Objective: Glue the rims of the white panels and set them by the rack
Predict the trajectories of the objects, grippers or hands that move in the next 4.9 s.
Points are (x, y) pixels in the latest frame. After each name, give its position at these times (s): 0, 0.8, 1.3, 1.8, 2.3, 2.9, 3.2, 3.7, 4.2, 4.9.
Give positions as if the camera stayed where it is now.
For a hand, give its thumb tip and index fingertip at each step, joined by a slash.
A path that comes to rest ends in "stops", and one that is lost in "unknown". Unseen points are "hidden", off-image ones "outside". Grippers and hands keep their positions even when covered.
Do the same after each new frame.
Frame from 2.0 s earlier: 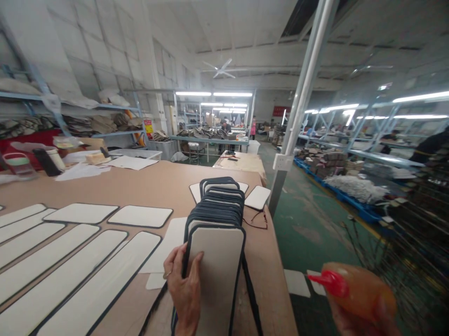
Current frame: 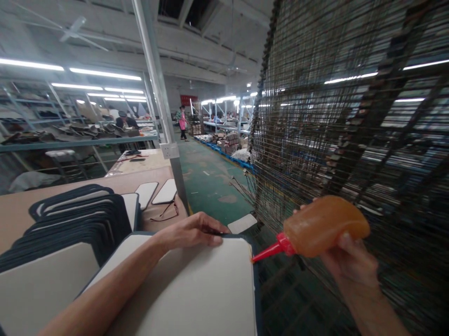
amber glue bottle with red nozzle: (321, 228) (325, 244) (329, 255) (335, 253) (320, 242) (288, 234) (280, 235) (273, 239) (269, 244) (269, 252)
white panel with dark rim: (193, 294) (186, 298) (179, 289) (184, 276) (186, 271) (176, 276) (171, 279) (169, 280) (177, 273) (181, 260)
left hand: (225, 243)/(235, 244) (217, 241)/(227, 240) (212, 233)/(219, 229) (205, 222)/(213, 218) (201, 218)/(205, 216) (186, 218)/(188, 218) (184, 217)/(184, 217) (184, 213)/(184, 215) (187, 205)/(185, 208) (184, 201)/(181, 204)
right hand: (339, 227)/(331, 203) (343, 245)/(325, 213) (349, 254)/(329, 217) (341, 258)/(342, 250) (314, 246)/(324, 246) (292, 236)/(296, 223) (285, 237)/(288, 223) (279, 240)/(282, 224) (273, 245)/(280, 224) (268, 258)/(278, 230)

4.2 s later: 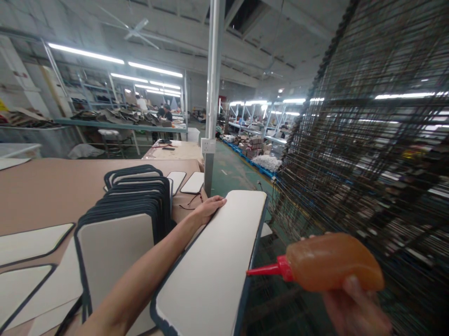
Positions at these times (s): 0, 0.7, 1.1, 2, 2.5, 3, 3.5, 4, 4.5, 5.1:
amber glue bottle with red nozzle: (330, 263) (330, 272) (329, 276) (344, 294) (325, 262) (280, 244) (297, 246) (297, 256) (340, 257) (387, 238)
white panel with dark rim: (216, 263) (217, 252) (218, 241) (231, 223) (241, 217) (251, 211) (263, 213) (256, 223) (239, 230) (241, 254)
left hand: (230, 201)/(225, 204) (225, 196)/(221, 199) (218, 194)/(217, 196) (206, 192)/(209, 193) unknown
right hand: (341, 266)/(342, 245) (334, 278)/(340, 251) (337, 280)/(336, 255) (330, 294)/(324, 317) (343, 271)/(341, 260) (299, 246)/(285, 231) (315, 246)/(303, 238) (318, 255)/(305, 244) (368, 261)/(350, 251) (409, 240)/(413, 223)

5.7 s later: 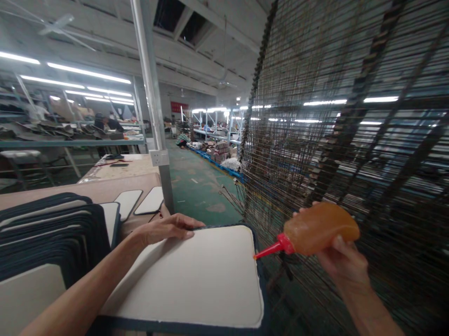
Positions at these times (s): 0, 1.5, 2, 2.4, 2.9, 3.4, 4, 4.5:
amber glue bottle with red nozzle: (317, 230) (333, 256) (312, 255) (296, 254) (275, 251) (265, 252) (258, 256) (250, 263)
white panel with dark rim: (191, 277) (189, 262) (188, 259) (183, 260) (176, 262) (180, 260) (186, 251) (192, 242)
left hand: (195, 237)/(207, 230) (192, 228)/(202, 220) (189, 230)/(199, 221) (185, 230)/(194, 219) (177, 226)/(188, 217) (179, 221)/(186, 212) (183, 217)/(188, 208) (186, 214)/(190, 206)
right hand: (333, 230)/(325, 205) (335, 259)/(345, 236) unknown

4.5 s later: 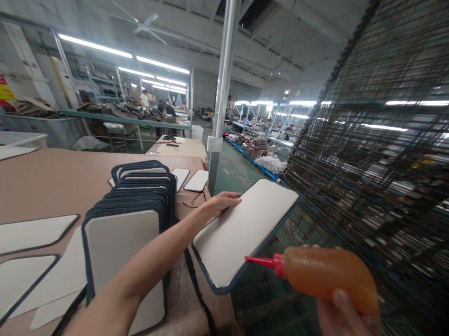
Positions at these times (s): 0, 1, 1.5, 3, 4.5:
amber glue bottle with red nozzle: (326, 275) (315, 278) (321, 249) (319, 255) (322, 249)
white panel with dark rim: (243, 230) (244, 226) (235, 233) (239, 239) (238, 260)
left hand: (243, 202)/(242, 195) (243, 201)/(242, 195) (241, 201)/(234, 195) (239, 211)/(236, 199) (242, 231)/(246, 218)
right hand: (329, 284)/(339, 258) (316, 284)/(328, 257) (337, 249)/(332, 239) (337, 258)/(329, 250) (331, 253)/(337, 238)

